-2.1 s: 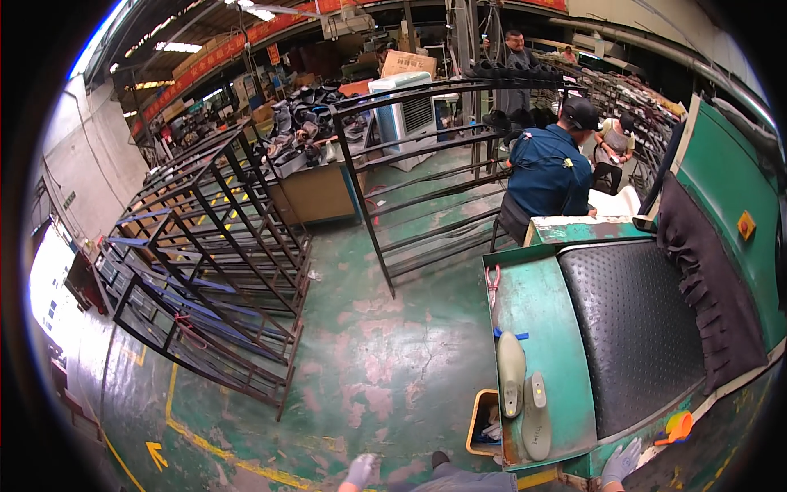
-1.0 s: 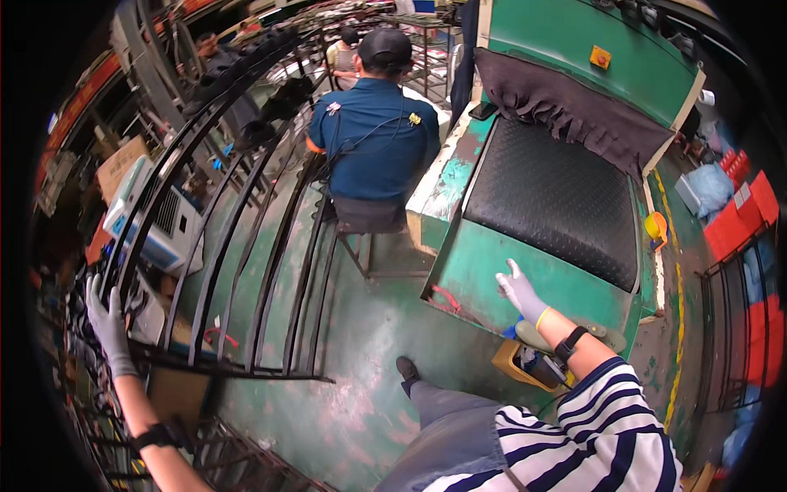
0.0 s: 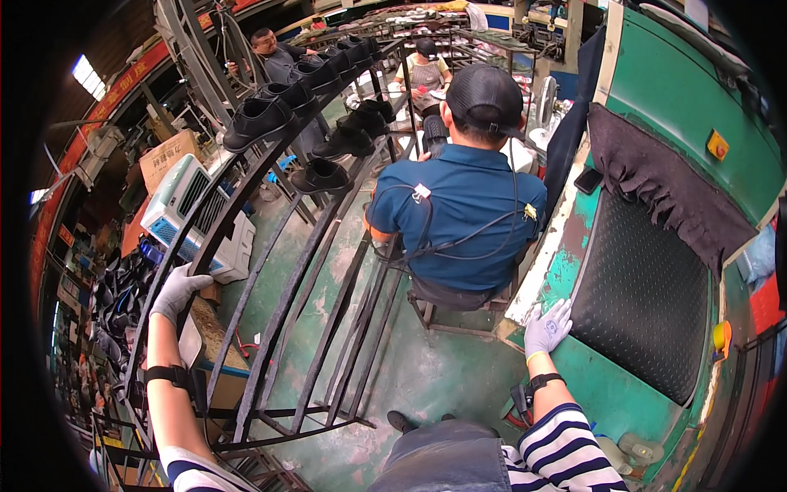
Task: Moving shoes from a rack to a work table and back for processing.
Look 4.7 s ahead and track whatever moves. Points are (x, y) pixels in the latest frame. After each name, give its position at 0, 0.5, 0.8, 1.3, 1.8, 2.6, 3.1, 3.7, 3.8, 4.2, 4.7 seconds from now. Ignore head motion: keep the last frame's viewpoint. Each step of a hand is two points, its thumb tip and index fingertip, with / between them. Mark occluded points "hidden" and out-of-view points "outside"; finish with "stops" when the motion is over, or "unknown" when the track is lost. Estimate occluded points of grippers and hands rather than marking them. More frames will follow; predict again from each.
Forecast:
left hand: (209, 281)/(211, 271) (211, 278)/(213, 273) (211, 276)/(214, 270) (210, 275)/(213, 271) (205, 277)/(207, 271) (208, 276)/(211, 272) (209, 275)/(210, 272) (207, 270)/(210, 269) (207, 270)/(210, 269) (218, 269)/(215, 274) (221, 265)/(208, 254)

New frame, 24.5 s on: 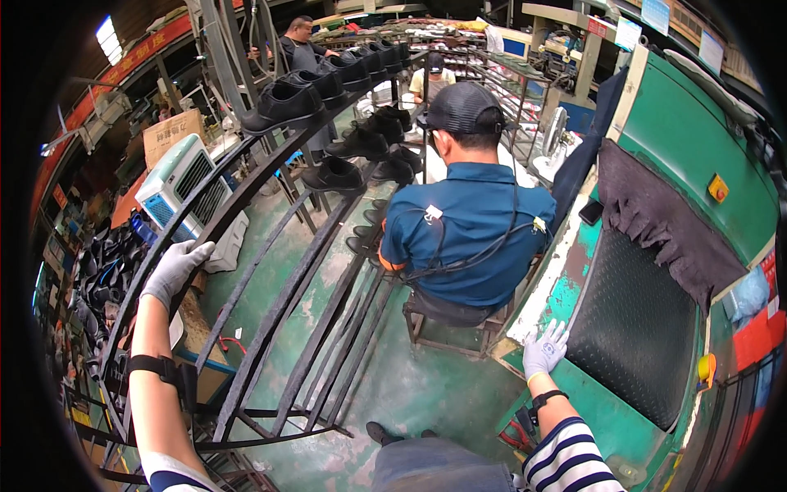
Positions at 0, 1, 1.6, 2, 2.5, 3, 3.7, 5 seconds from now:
left hand: (211, 245)/(209, 256) (200, 249)/(201, 253) (203, 257)/(201, 253) (200, 257)/(200, 254) (200, 256)/(200, 252) (201, 256)/(201, 252) (199, 254)/(198, 255) (165, 341)/(148, 310)
right hand: (534, 331)/(557, 321) (519, 329)/(535, 312) (519, 330)/(534, 313) (519, 329)/(534, 312) (519, 330)/(535, 312) (521, 330)/(536, 311) (519, 328)/(533, 312) (521, 321)/(541, 311)

